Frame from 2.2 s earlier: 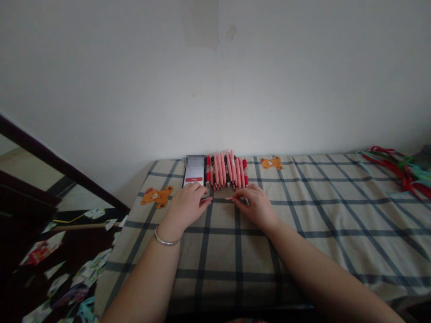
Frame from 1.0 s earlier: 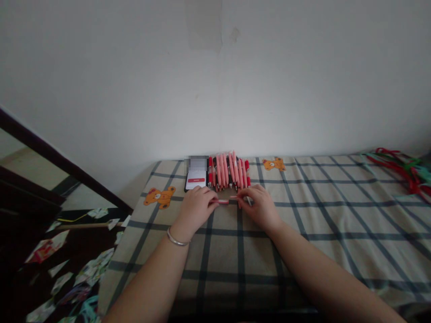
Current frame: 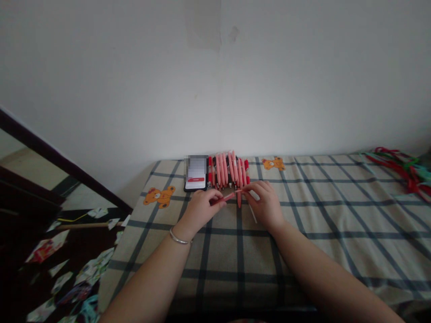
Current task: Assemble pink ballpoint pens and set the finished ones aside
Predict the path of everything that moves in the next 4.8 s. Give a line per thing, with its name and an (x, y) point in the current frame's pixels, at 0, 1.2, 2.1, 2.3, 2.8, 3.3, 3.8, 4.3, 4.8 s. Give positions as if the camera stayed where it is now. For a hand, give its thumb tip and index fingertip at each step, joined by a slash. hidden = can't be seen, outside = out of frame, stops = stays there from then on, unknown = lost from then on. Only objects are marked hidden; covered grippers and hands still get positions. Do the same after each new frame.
pink pen barrel: (225, 198) (223, 204) (215, 194) (216, 196) (218, 196) (218, 202) (223, 213) (224, 211) (222, 207)
white ink refill: (253, 213) (253, 213) (253, 213) (253, 213) (251, 198) (256, 204) (246, 199) (244, 196) (238, 200)
left hand: (225, 203)/(223, 200) (228, 202)/(227, 205) (220, 197)/(221, 197) (220, 198)/(222, 197) (217, 200)/(221, 196) (223, 203)/(225, 200) (231, 214)/(230, 213) (230, 210)/(232, 210) (228, 206)/(229, 207)
right hand: (243, 192)/(242, 192) (236, 200)/(227, 196) (247, 197)/(250, 198) (250, 198)/(252, 200) (251, 199)/(255, 202) (251, 195)/(253, 199) (247, 189)/(248, 194) (247, 191)/(250, 192) (242, 200)/(244, 200)

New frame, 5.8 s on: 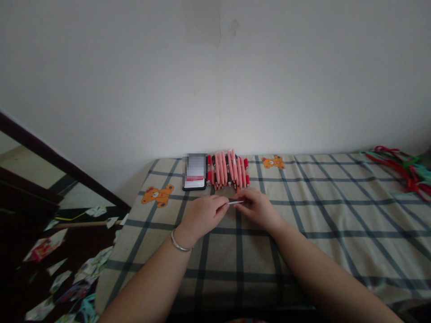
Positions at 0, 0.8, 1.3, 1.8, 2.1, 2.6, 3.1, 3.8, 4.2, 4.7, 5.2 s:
white ink refill: (233, 203) (230, 202) (227, 196) (227, 197) (226, 197) (227, 197) (227, 199) stops
right hand: (237, 204)/(234, 202) (238, 200)/(239, 204) (251, 194)/(245, 191) (243, 197)/(239, 194) (244, 198)/(242, 196) (244, 200)/(246, 203) (242, 196)/(248, 197) (240, 199)/(247, 199) (241, 198)/(248, 197) (239, 200)/(240, 198) (239, 203)/(238, 201)

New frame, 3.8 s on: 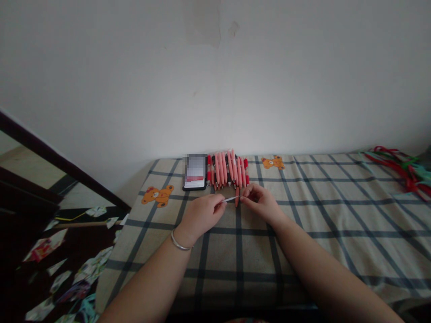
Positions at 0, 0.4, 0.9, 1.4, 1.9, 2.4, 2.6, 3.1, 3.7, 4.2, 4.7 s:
white ink refill: (228, 200) (228, 201) (228, 202) (229, 202) (227, 198) (225, 195) (225, 194) (222, 192) (223, 193) (224, 194) (226, 199)
left hand: (225, 204)/(220, 210) (225, 204)/(222, 209) (225, 205)/(223, 209) (227, 206)/(223, 212) (223, 202)/(220, 208) (221, 200)/(219, 206) (220, 199)/(218, 205) (219, 197)/(216, 205) (219, 198)/(217, 207) (220, 199)/(218, 207) (223, 203)/(218, 210)
right hand: (240, 199)/(247, 199) (241, 198)/(248, 197) (239, 200)/(240, 198) (239, 203)/(238, 201) (240, 202)/(234, 195) (240, 203)/(239, 205) (239, 204)/(234, 203) (241, 204)/(242, 204) (244, 196)/(244, 195) stops

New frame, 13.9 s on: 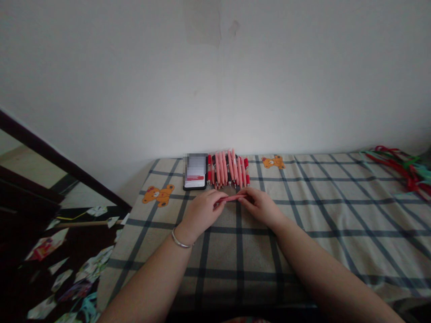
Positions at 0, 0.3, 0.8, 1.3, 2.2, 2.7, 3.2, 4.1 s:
pink pen barrel: (222, 200) (222, 199) (223, 199) (223, 199) (224, 200) (225, 190) (213, 187) (218, 189)
left hand: (225, 202)/(229, 199) (226, 201)/(229, 198) (226, 201)/(229, 198) (225, 200)/(229, 198) (227, 201)/(229, 199) (219, 191)/(219, 182) (201, 180)/(211, 180) (203, 183)/(213, 189)
right hand: (239, 199)/(237, 199) (240, 199)/(238, 201) (239, 198)/(239, 203) (239, 198)/(238, 200) (241, 197)/(247, 208) (248, 188)/(248, 199) (240, 196)/(239, 198) (238, 197)/(239, 198)

